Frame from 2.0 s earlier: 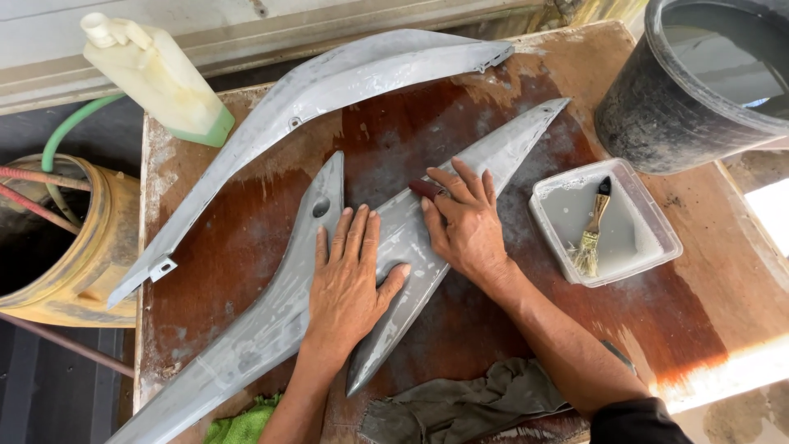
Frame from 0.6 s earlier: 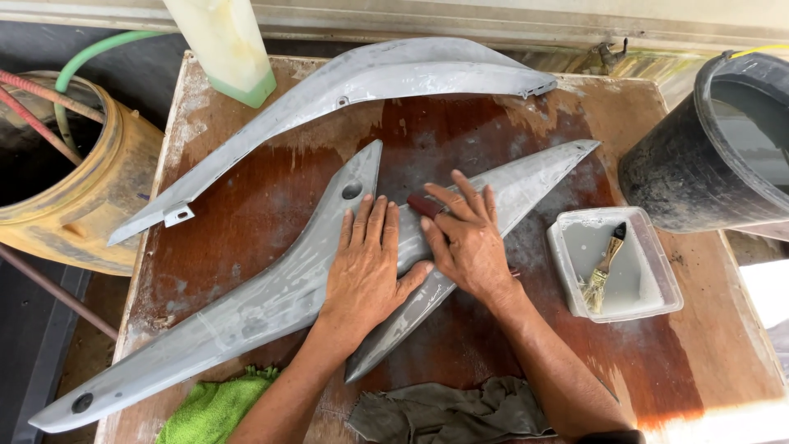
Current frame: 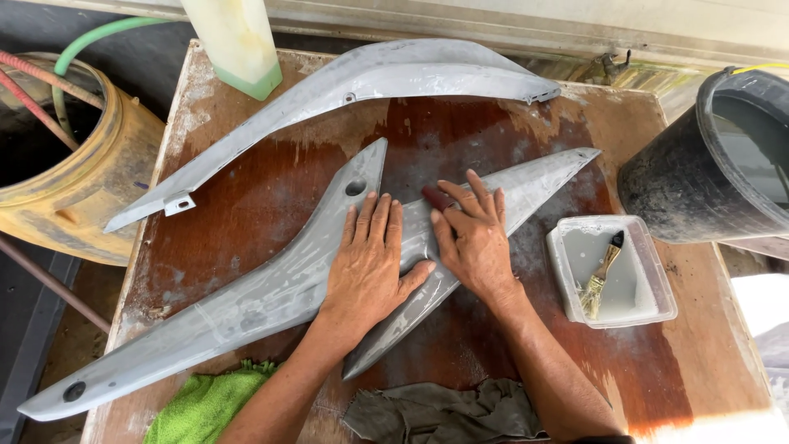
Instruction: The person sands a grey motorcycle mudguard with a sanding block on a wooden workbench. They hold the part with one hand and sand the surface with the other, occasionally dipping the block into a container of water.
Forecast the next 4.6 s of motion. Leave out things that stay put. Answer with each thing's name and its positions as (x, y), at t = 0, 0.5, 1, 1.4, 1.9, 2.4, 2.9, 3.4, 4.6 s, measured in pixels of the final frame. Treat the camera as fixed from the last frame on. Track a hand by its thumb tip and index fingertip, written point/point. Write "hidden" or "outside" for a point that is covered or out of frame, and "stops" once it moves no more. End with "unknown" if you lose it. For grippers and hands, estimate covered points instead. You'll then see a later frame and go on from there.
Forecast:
dark red sanding block: (441, 200) (423, 210) (434, 201) (426, 207) (455, 190) (464, 195) (466, 198) (448, 215) (460, 209)
left hand: (431, 265)/(395, 206) (429, 266)/(395, 206) (431, 265)/(394, 205) (429, 265)/(392, 204) (430, 264)/(392, 203) (428, 261)/(401, 201) (425, 261)/(411, 205) stops
right hand: (432, 216)/(439, 229) (423, 220)/(428, 229) (433, 214)/(439, 226) (427, 218)/(434, 230) (448, 206)/(454, 219) (455, 207)/(456, 213) (453, 213)/(454, 219) (442, 229)/(438, 228) (452, 223)/(448, 225)

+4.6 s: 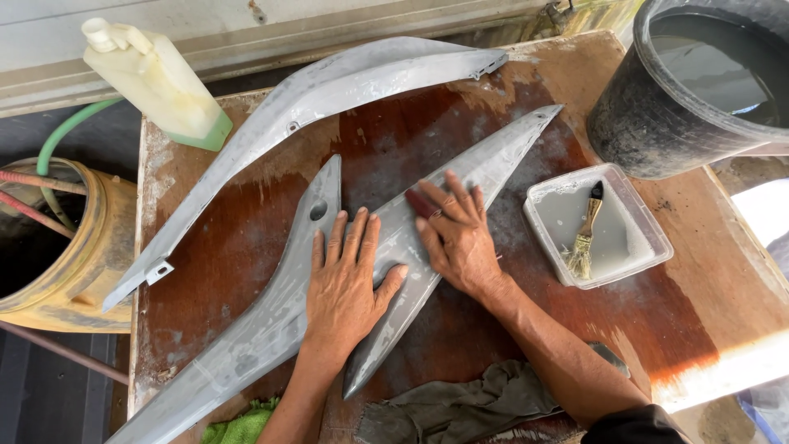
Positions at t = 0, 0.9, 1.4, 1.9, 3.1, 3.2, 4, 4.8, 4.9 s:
dark red sanding block: (424, 205) (435, 196) (442, 190) (440, 186) (436, 186) (433, 190) (431, 196) (429, 196) (413, 211)
right hand: (418, 222)/(418, 223) (431, 208)/(433, 215) (434, 202)/(439, 211) (431, 201)/(437, 212) (426, 201)/(432, 213) (425, 204)/(430, 214) (422, 211)/(424, 216) (422, 213)/(427, 221) (412, 224)/(410, 224)

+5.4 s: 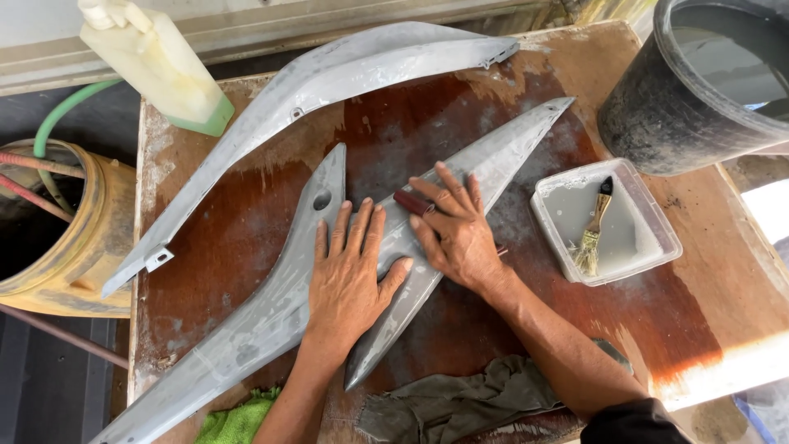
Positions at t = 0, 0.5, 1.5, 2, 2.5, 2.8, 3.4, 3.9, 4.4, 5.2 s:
dark red sanding block: (414, 205) (427, 190) (427, 190) (411, 204) (410, 203) (412, 199) (420, 193) (430, 185) stops
right hand: (415, 216)/(420, 224) (425, 205)/(432, 214) (421, 207)/(426, 213) (413, 217)/(413, 220) (411, 216)/(415, 219) (413, 215)/(411, 214) (419, 208)/(423, 211) (424, 202)/(426, 204) stops

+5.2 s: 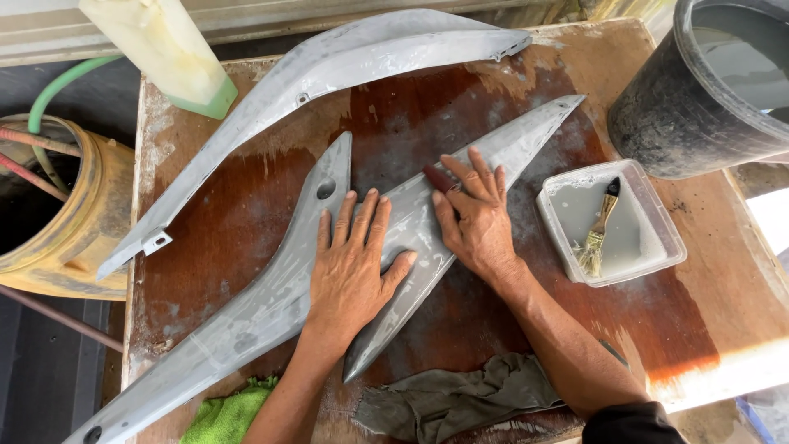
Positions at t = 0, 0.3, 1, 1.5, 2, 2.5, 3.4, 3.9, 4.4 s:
dark red sanding block: (441, 181) (434, 186) (413, 206) (424, 194) (443, 180) (441, 186) (462, 175) (454, 183) (490, 160)
right hand: (435, 195)/(435, 202) (429, 202)/(429, 201) (412, 219)/(417, 226) (422, 211)/(420, 210) (433, 199)/(438, 208) (431, 204)/(436, 212) (452, 193)/(451, 192) (443, 200)/(445, 208) (482, 176)/(481, 182)

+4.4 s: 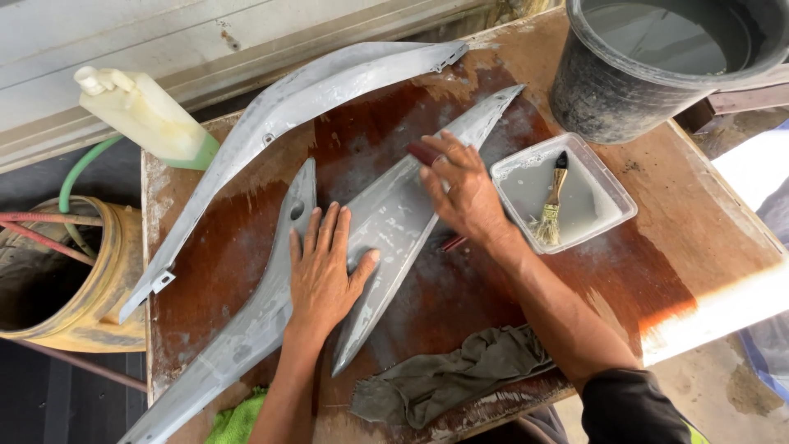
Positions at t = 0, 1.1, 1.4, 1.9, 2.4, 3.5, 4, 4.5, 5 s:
dark red sanding block: (427, 154) hidden hidden (425, 186) (387, 192) (375, 188) (354, 211) (369, 203) (392, 184)
left hand: (376, 253)/(345, 210) (520, 206)/(506, 207) (515, 202)/(505, 204) (410, 215)/(392, 178) (370, 232)/(348, 200) (368, 233)/(338, 204) (367, 238)/(324, 198) (367, 235)/(341, 203) (369, 234)/(350, 201)
right hand: (421, 169)/(425, 175) (523, 194)/(524, 188) (519, 194)/(524, 192) (417, 209)/(417, 195) (380, 219)/(372, 190) (372, 208)/(367, 188) (356, 226)/(350, 210) (370, 216)/(364, 199) (392, 202)/(384, 178)

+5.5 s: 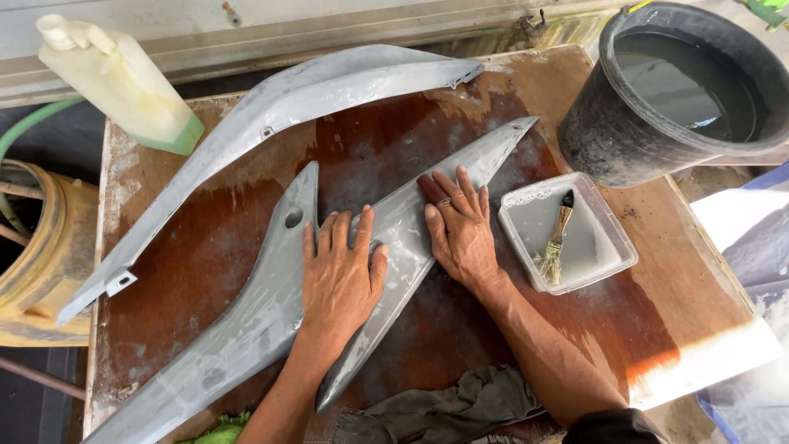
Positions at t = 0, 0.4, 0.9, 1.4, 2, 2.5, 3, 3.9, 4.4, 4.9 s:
dark red sanding block: (434, 191) (431, 196) (421, 207) (392, 237) (426, 202) (442, 191) (426, 213) (442, 189) (422, 206) (395, 221)
grey forked motorcycle mudguard panel: (271, 312) (272, 313) (274, 313) (275, 313) (274, 314) (274, 316) (254, 332) (259, 335) (257, 340) (253, 340)
left hand: (382, 249)/(365, 210) (384, 248)/(365, 210) (379, 247)/(360, 210) (372, 247)/(358, 211) (373, 248)/(358, 213) (375, 249)/(359, 215) (363, 259)/(342, 230) (393, 264)/(376, 219) (393, 264)/(375, 219) (395, 265)/(363, 222)
right hand: (424, 213)/(419, 185) (421, 216)/(416, 193) (411, 230)/(406, 203) (392, 254)/(381, 228) (415, 222)/(416, 217) (434, 209)/(429, 184) (418, 234)/(412, 204) (432, 206)/(431, 210) (414, 218)/(419, 230) (398, 228)/(398, 234)

